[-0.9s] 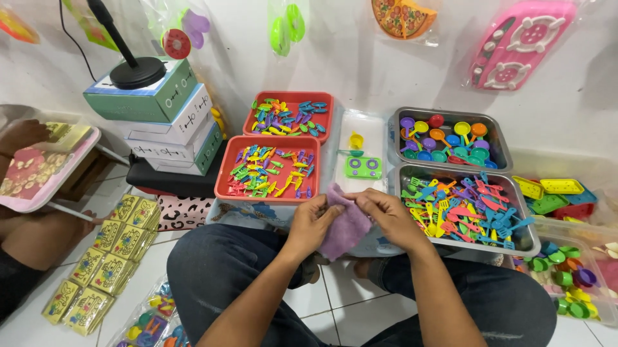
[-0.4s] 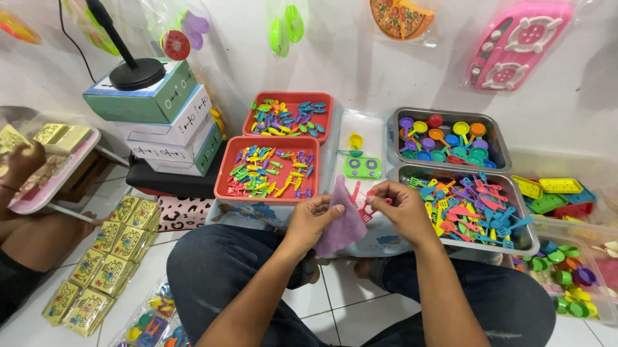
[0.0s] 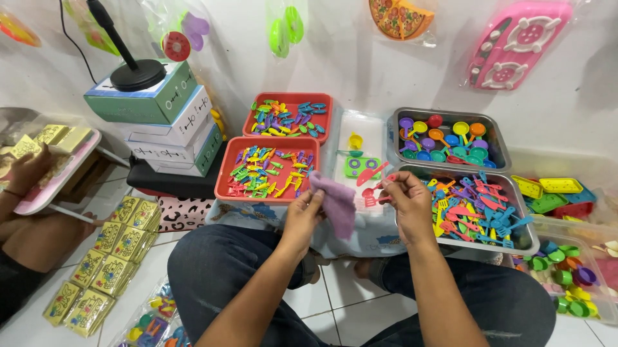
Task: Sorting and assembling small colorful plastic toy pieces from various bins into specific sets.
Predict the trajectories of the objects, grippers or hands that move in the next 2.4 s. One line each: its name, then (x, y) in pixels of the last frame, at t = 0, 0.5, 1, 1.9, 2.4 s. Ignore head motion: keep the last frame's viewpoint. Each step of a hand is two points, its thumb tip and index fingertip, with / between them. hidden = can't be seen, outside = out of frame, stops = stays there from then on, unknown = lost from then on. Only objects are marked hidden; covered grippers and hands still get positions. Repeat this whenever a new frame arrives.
purple cloth: (337, 204) (334, 212) (341, 230) (327, 208) (329, 205)
clear packet of red toy utensils: (372, 187) (352, 190) (353, 205) (335, 178) (342, 174)
left hand: (323, 192)/(330, 189) (329, 202)/(339, 192) (339, 217)/(338, 224) (323, 192)/(325, 188) (326, 192)/(330, 187)
right hand: (385, 182)/(388, 181) (365, 191)/(372, 188) (356, 210)/(361, 203) (340, 200)/(340, 197) (341, 200)/(341, 194)

